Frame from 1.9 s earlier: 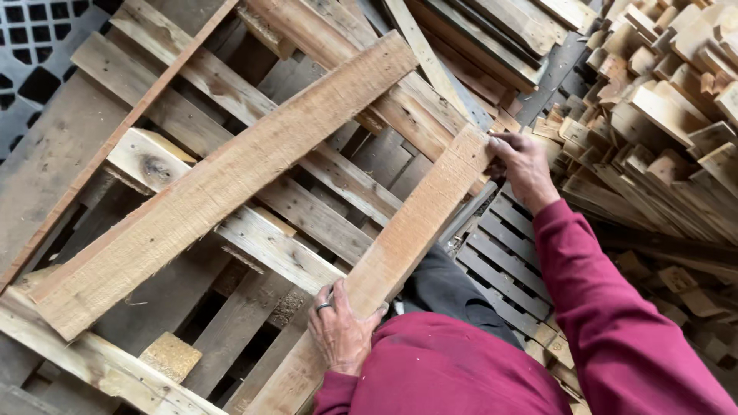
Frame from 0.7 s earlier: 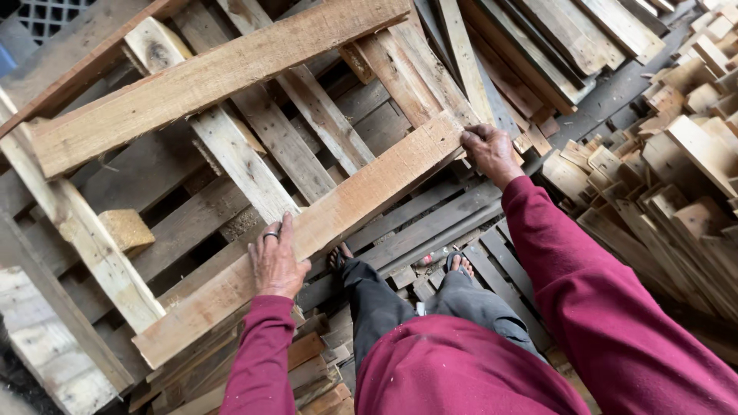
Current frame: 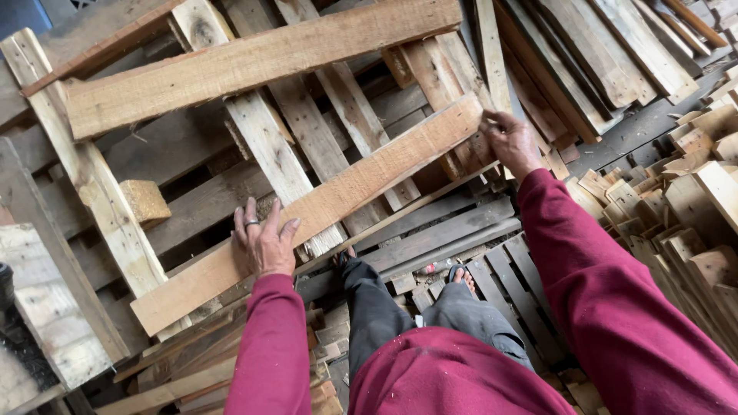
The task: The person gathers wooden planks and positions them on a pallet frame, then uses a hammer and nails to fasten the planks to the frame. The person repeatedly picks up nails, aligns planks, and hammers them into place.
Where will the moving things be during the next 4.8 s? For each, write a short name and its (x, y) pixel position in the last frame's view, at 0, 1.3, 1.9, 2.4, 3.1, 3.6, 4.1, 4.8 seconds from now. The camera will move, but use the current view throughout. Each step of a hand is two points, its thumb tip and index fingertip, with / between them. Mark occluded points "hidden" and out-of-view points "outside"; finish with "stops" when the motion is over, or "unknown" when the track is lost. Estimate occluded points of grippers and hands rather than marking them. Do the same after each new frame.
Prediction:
orange-tinted wooden plank: (311, 211) (319, 236) (318, 233) (331, 209) (304, 186) (274, 134) stops
rough-sawn yellowish wooden plank: (263, 60) (263, 60) (263, 60) (263, 60) (263, 60) (263, 65) (232, 55) (206, 130)
left hand: (299, 225)/(281, 205) (314, 269)/(288, 226) (317, 262)/(289, 222) (317, 243)/(287, 200) (297, 223)/(273, 179) (290, 94)/(281, 56) (245, 20)/(239, 38) (203, 105)/(247, 106)
right hand: (480, 124)/(478, 110) (495, 153)/(491, 148) (494, 147)/(490, 142) (483, 139)/(482, 136) (484, 105)/(490, 99) (456, 97)/(474, 91) (449, 91)/(468, 87) (427, 191)/(408, 192)

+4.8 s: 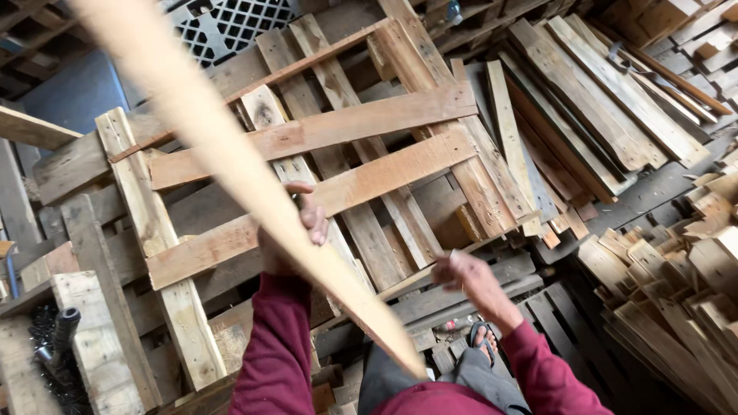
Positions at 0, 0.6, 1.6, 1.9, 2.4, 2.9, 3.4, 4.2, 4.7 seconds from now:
rough-sawn yellowish wooden plank: (271, 207) (315, 269) (346, 293) (353, 283) (341, 279) (342, 281) (388, 246) stops
left hand: (271, 188)/(305, 188) (275, 294)/(286, 271) (380, 272)/(358, 273) (379, 273)/(351, 243) (339, 324)/(318, 274) (338, 324)/(317, 273) (340, 372)/(320, 371) outside outside
right hand: (452, 256)/(434, 255) (467, 288)/(465, 281) (499, 290)/(493, 285) (530, 231)/(529, 222) (513, 214)/(509, 210) (516, 216)/(511, 214) (478, 243)/(476, 240) (86, 392)/(84, 394) (81, 407)/(60, 401)

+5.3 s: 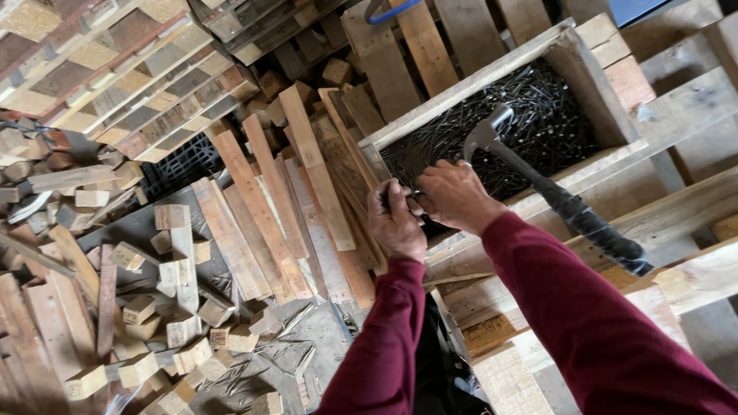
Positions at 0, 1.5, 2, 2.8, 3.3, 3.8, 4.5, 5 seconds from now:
claw hammer: (548, 190) (548, 190) (548, 190) (534, 160) (610, 375) outside outside outside
handful of nails: (409, 198) (449, 170) (445, 171) (438, 168) (462, 166) outside outside outside
left hand: (395, 186)/(398, 182) (416, 130)/(435, 132) (416, 147)/(440, 153) (434, 137)/(445, 138) (453, 131)/(462, 131) outside outside outside
right hand: (426, 200)/(432, 194) (473, 200)/(471, 206) (468, 184)/(465, 173) (543, 210)/(553, 188) (580, 402)/(578, 379) outside outside outside

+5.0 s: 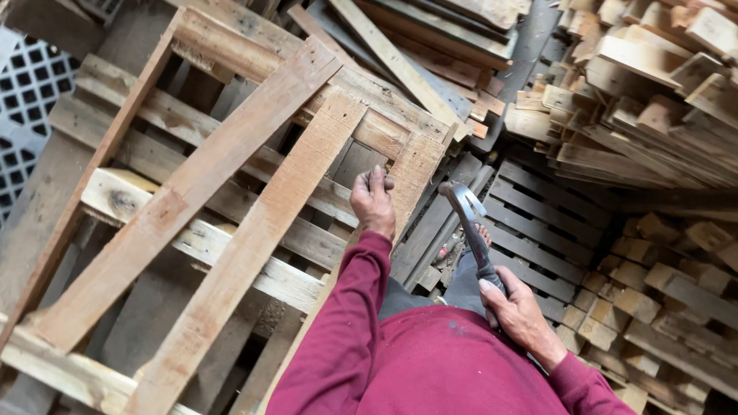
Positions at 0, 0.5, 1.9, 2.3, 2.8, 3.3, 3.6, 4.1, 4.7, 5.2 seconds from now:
claw hammer: (481, 256) (465, 223) (485, 198) (517, 216) (522, 214) (522, 202) (524, 202) (483, 193) (491, 195) (457, 221)
handful of nails: (378, 182) (396, 173) (381, 157) (376, 186) (400, 190) hidden hidden hidden hidden hidden
left hand: (377, 167)/(382, 173) (407, 159)/(400, 161) (385, 151)/(384, 144) (354, 160)/(367, 157) (372, 167)/(385, 175) (419, 183)/(372, 162) (413, 188)/(371, 168) (415, 192)/(375, 170) stops
right hand: (480, 285)/(476, 279) (477, 240)/(480, 248) (491, 213)/(496, 232) (523, 238)/(518, 255) (529, 233)/(530, 252) (532, 224)/(527, 236) (533, 222)/(538, 238) (494, 210)/(494, 227) (498, 211)/(499, 226) (477, 228)/(474, 214)

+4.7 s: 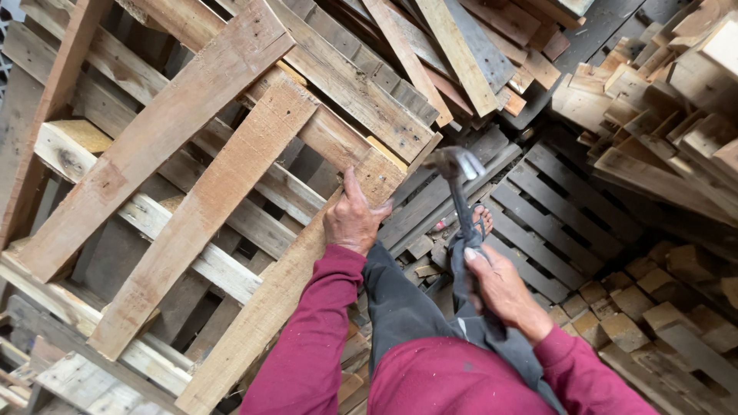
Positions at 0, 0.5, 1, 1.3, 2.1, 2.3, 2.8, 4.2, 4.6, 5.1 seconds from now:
rough-sawn yellowish wooden plank: (294, 277) (292, 277) (292, 277) (280, 281) (280, 281) (280, 281) (280, 281) (280, 281) (280, 281) (260, 282)
claw hammer: (468, 231) (422, 247) (434, 239) (448, 278) (512, 238) (630, 192) (623, 237) (247, 318) (242, 309) (213, 312)
handful of nails: hidden hidden hidden (360, 201) (356, 176) (354, 172) (355, 170) (235, 393) (189, 395) (181, 383)
left hand: (393, 201)/(347, 165) (393, 202)/(347, 164) (396, 199)/(350, 162) (384, 192)/(357, 168) (363, 165)/(364, 169) (362, 162)/(358, 165) (361, 163)/(359, 157) (216, 397)/(216, 393) (177, 391)/(180, 385) (171, 376)/(166, 383)
right hand: (468, 253)/(467, 266) (444, 260)/(444, 244) (450, 258)/(457, 240) (454, 306)/(466, 302) (444, 264)/(455, 271) (549, 274)/(538, 276) (555, 312)/(503, 296) (254, 329)/(277, 317) (246, 326)/(268, 311) (208, 330)/(240, 302)

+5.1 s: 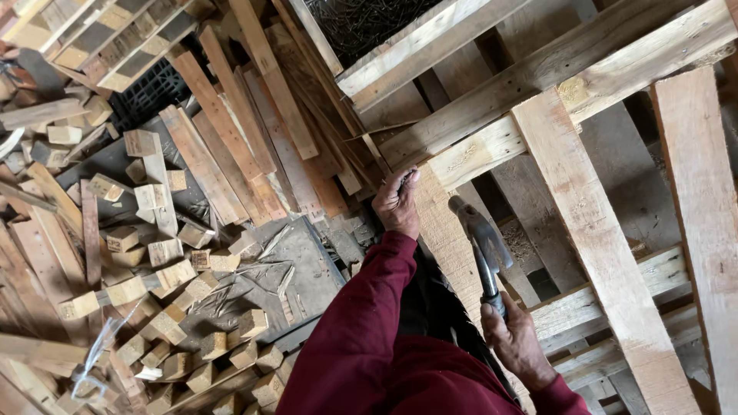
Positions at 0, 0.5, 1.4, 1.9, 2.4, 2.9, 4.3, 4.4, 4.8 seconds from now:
rough-sawn yellowish wooden plank: (479, 305) (489, 305) (506, 304) (512, 305) (512, 305) (507, 302) (509, 304) (506, 302) (496, 301)
claw hammer: (490, 288) (501, 266) (506, 225) (499, 200) (496, 199) (539, 247) (542, 256) (545, 271) (524, 271)
left hand: (416, 173)/(411, 165) (429, 178)/(424, 171) (434, 210)/(406, 188) (428, 209)/(410, 192) (427, 207)/(417, 197) (428, 211)/(416, 198) (426, 210)/(418, 201) (425, 210)/(418, 203) (421, 206)/(419, 200)
right hand: (488, 304)/(483, 310) (485, 284)/(485, 283) (508, 248)/(509, 268) (504, 207)/(519, 239) (503, 200)/(531, 233) (541, 258)/(537, 298) (560, 261)/(546, 301) (554, 269)/(533, 302) (524, 277)/(517, 304)

